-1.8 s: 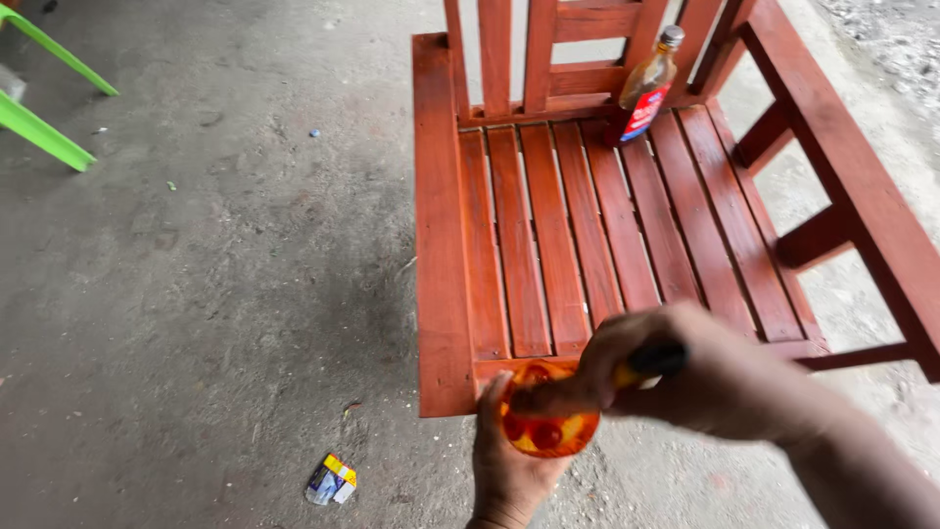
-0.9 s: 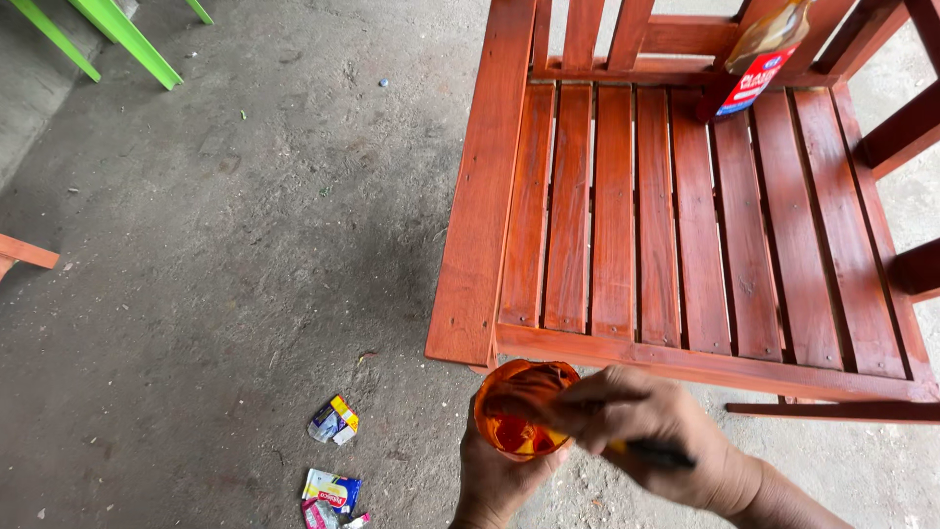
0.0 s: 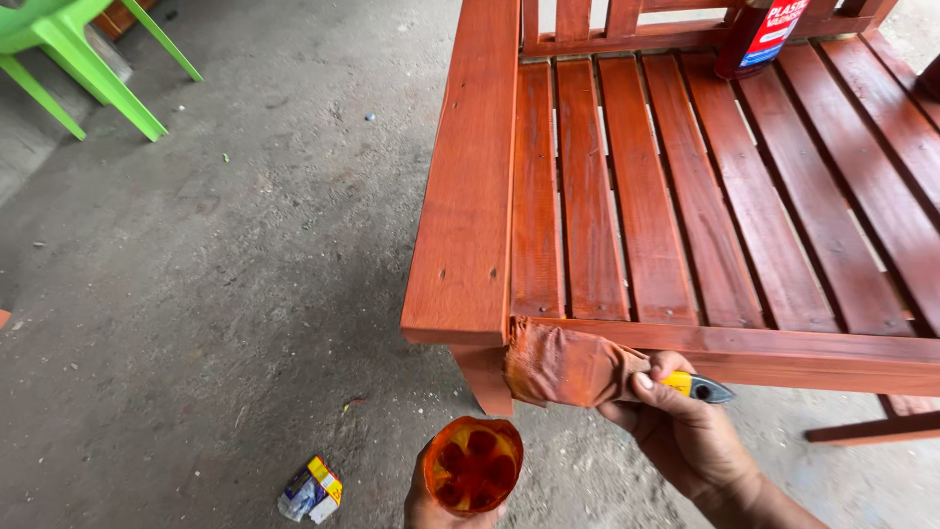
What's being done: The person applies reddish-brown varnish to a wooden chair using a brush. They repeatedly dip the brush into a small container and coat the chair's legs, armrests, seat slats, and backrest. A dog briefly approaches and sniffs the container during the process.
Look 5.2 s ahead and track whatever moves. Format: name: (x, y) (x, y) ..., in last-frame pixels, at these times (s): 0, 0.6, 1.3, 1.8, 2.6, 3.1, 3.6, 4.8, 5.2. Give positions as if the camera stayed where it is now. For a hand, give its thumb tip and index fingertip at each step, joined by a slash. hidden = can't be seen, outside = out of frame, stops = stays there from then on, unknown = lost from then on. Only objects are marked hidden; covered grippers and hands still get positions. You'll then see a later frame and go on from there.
orange-stained plastic varnish cup: (472, 466) (452, 421) (466, 416) (456, 412) (463, 419) (452, 427) (453, 425) (442, 427) (455, 409)
cloth-wrapped brush with yellow and black handle: (617, 373) (659, 353) (599, 404) (644, 328) (575, 419) (587, 427) (553, 427) (567, 402) (586, 378)
left hand: (502, 494)/(460, 423) (480, 453)/(443, 393) (499, 458)/(453, 393) (491, 450)/(445, 384) (495, 457)/(448, 394) (487, 462)/(441, 404) (488, 457)/(439, 406) (479, 461)/(427, 409) (492, 442)/(440, 390)
right hand: (646, 381)/(656, 376) (668, 370)/(688, 371) (587, 412)/(606, 415) (635, 340)/(664, 348) (570, 437)/(585, 439) (579, 447)/(594, 452) (544, 426)/(552, 426) (577, 391)/(576, 388) (611, 377)/(612, 375)

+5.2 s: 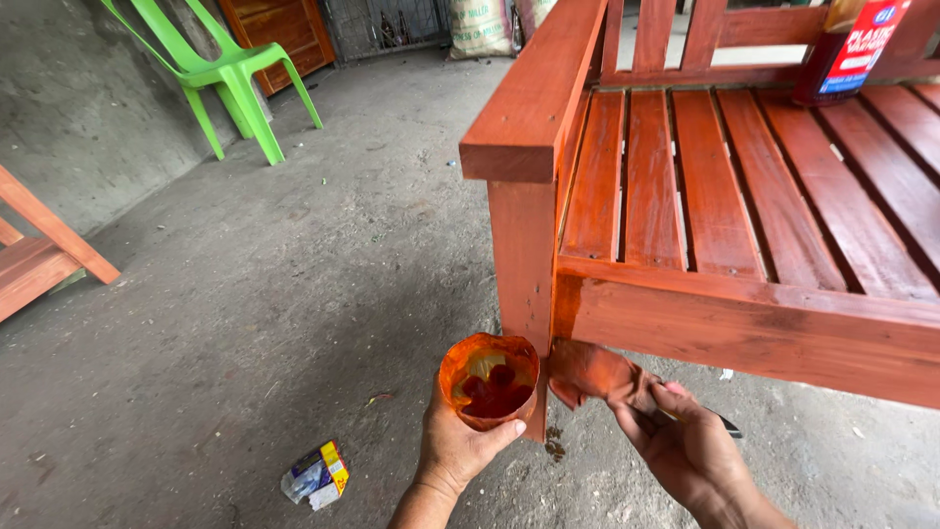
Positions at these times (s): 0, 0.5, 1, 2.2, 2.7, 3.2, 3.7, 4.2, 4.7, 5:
orange-stained plastic varnish cup: (489, 381) (447, 363) (433, 366) (483, 351) (472, 359) (476, 360) (463, 354) (443, 361) (448, 357) (463, 365)
cloth-wrapped brush with yellow and black handle: (634, 386) (607, 310) (551, 398) (566, 296) (556, 368) (533, 291) (566, 300) (541, 431) (586, 326) (557, 418)
left hand: (522, 422)/(477, 360) (482, 398)/(427, 349) (468, 399)/(410, 354) (516, 391)/(456, 320) (504, 390)/(438, 333) (510, 391)/(441, 338) (496, 386)/(424, 338) (474, 393)/(399, 348) (482, 389)/(406, 342) (492, 398)/(424, 353)
right hand: (663, 389)/(664, 387) (604, 343)/(628, 341) (559, 416)/(549, 406) (556, 372)/(550, 349) (560, 443)/(553, 423) (526, 342)/(529, 344) (557, 367)/(554, 351) (532, 482)/(524, 470) (583, 358)/(588, 359) (558, 442)/(548, 436)

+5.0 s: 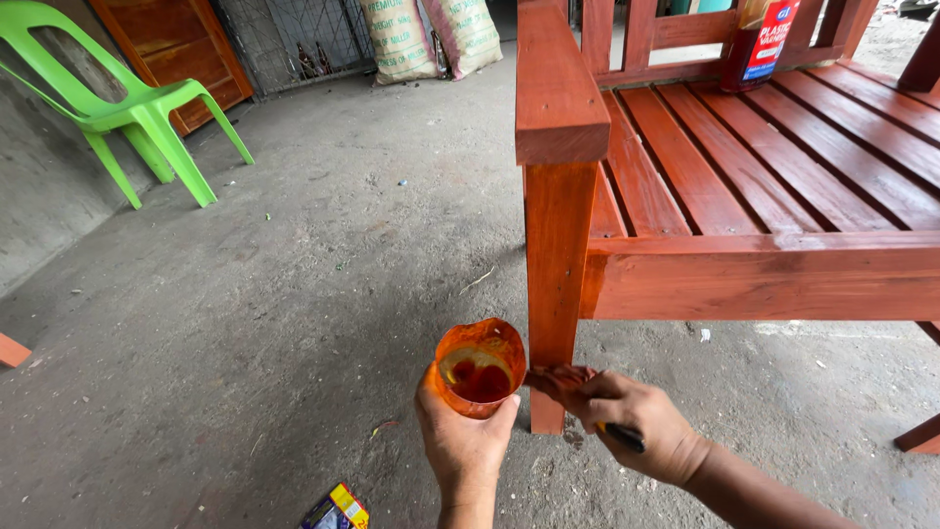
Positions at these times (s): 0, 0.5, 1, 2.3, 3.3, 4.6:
orange-stained plastic varnish cup: (479, 367) (486, 387) (492, 406) (500, 422) (497, 396) (477, 413)
cloth-wrapped brush with yellow and black handle: (583, 400) (589, 394) (569, 443) (579, 466) (617, 408) (583, 475)
left hand: (514, 394)/(437, 363) (521, 417)/(446, 381) (522, 437)/(451, 399) (527, 457)/(459, 417) (532, 428)/(455, 391) (509, 442)/(437, 410)
right hand: (587, 423)/(579, 419) (587, 417)/(589, 411) (563, 455)/(554, 448) (584, 481)/(568, 481) (618, 433)/(618, 431) (575, 487)/(558, 483)

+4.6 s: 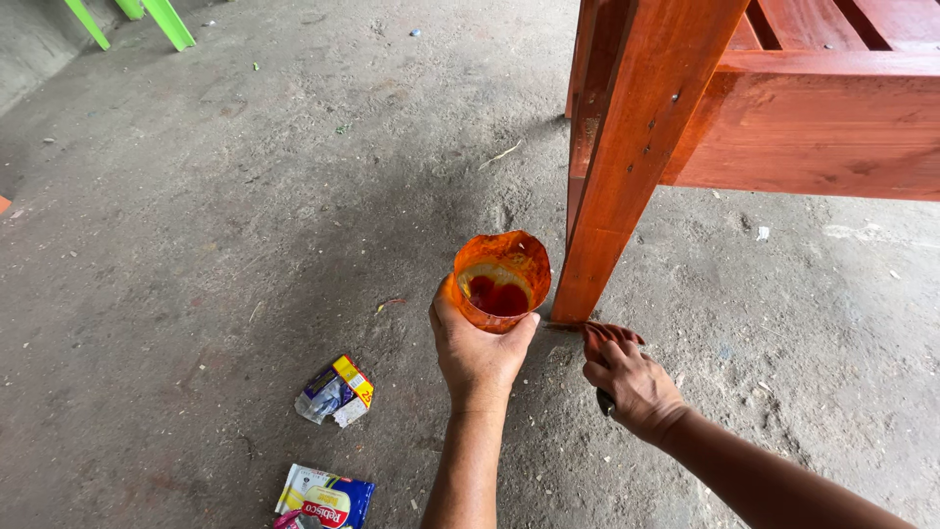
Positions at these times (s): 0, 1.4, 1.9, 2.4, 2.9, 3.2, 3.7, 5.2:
orange-stained plastic varnish cup: (499, 281) (494, 262) (524, 233) (515, 225) (479, 187) (494, 164) (499, 169) (497, 137)
cloth-wrapped brush with yellow and black handle: (607, 356) (598, 311) (696, 101) (737, 8) (707, 140) (837, 6) outside (760, 61)
left hand: (534, 315)/(452, 274) (531, 292)/(442, 255) (575, 260)/(468, 212) (565, 260)/(445, 201) (542, 212)/(416, 163) (558, 197)/(430, 144) (556, 207)/(430, 153) (560, 180)/(438, 125)
right hand: (596, 367)/(578, 361) (601, 330)/(578, 318) (703, 184)/(685, 156) (730, 113)/(715, 86) (712, 191)/(691, 175) (796, 103)/(768, 90) (877, 143)/(863, 103) (743, 173)/(736, 163)

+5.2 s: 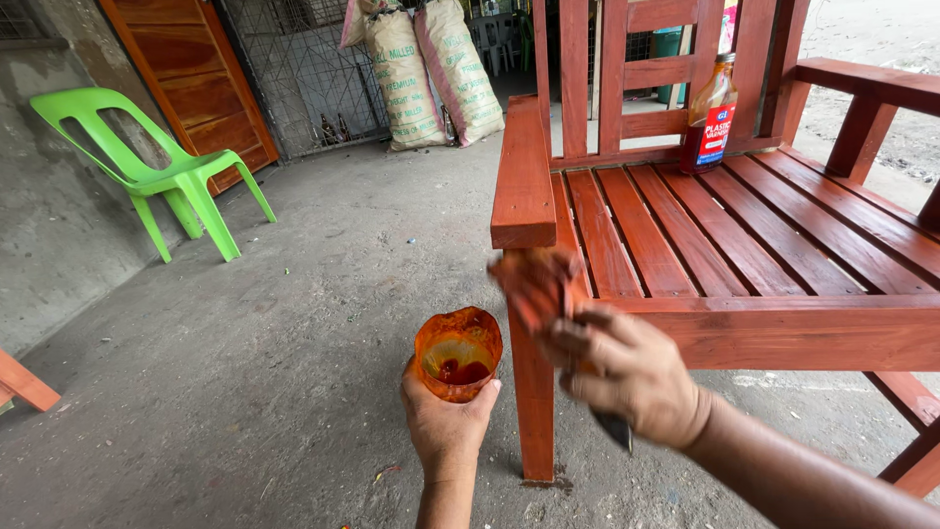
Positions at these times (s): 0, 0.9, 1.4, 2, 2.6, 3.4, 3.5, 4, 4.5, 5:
orange-stained plastic varnish cup: (457, 354) (472, 361) (471, 349) (442, 355) (459, 367) (486, 385) (495, 395) (567, 406) (663, 416) (697, 431)
cloth-wrapped brush with yellow and black handle: (561, 335) (586, 277) (600, 265) (579, 370) (613, 415) (778, 351) (792, 351) outside (840, 332) (743, 436)
left hand: (498, 379)/(421, 349) (509, 385)/(433, 353) (507, 379)/(432, 343) (483, 378)/(410, 352) (495, 393)/(424, 366) (530, 411)/(462, 387) (536, 423)/(466, 394) (613, 440)/(542, 386) (700, 458)/(614, 390) (752, 471)/(660, 396)
right hand: (566, 386)/(561, 382) (582, 300)/(601, 304) (607, 281)/(629, 275) (588, 420)/(574, 405) (607, 439)/(606, 431) (770, 360)/(782, 352) (783, 363)/(795, 355) outside (826, 350)/(832, 335) (757, 458)/(746, 449)

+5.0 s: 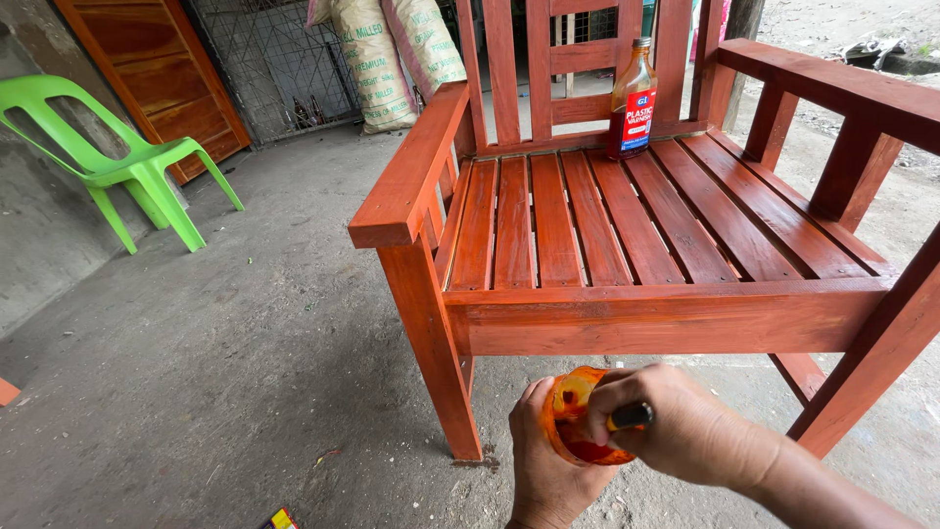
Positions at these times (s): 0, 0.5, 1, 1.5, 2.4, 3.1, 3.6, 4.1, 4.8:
orange-stained plastic varnish cup: (582, 416) (574, 407) (485, 420) (501, 409) (466, 420) (577, 397) (584, 402) (562, 402) (513, 414)
cloth-wrapped brush with yellow and black handle: (605, 422) (618, 402) (561, 348) (761, 355) (518, 364) (895, 386) (861, 380) (869, 385) (716, 397)
left hand: (628, 452)/(550, 383) (606, 444)/(567, 389) (520, 449)/(471, 397) (528, 446)/(480, 389) (502, 456)/(452, 397) (606, 441)/(552, 376) (614, 445)/(563, 382) (589, 446)/(542, 385) (541, 453)/(493, 393)
right hand: (617, 441)/(606, 433) (628, 424)/(620, 418) (563, 363)/(570, 361) (766, 369)/(774, 365) (521, 398)/(525, 389) (863, 414)/(877, 409) (824, 418)/(841, 409) (820, 416)/(833, 413) (708, 428)/(712, 417)

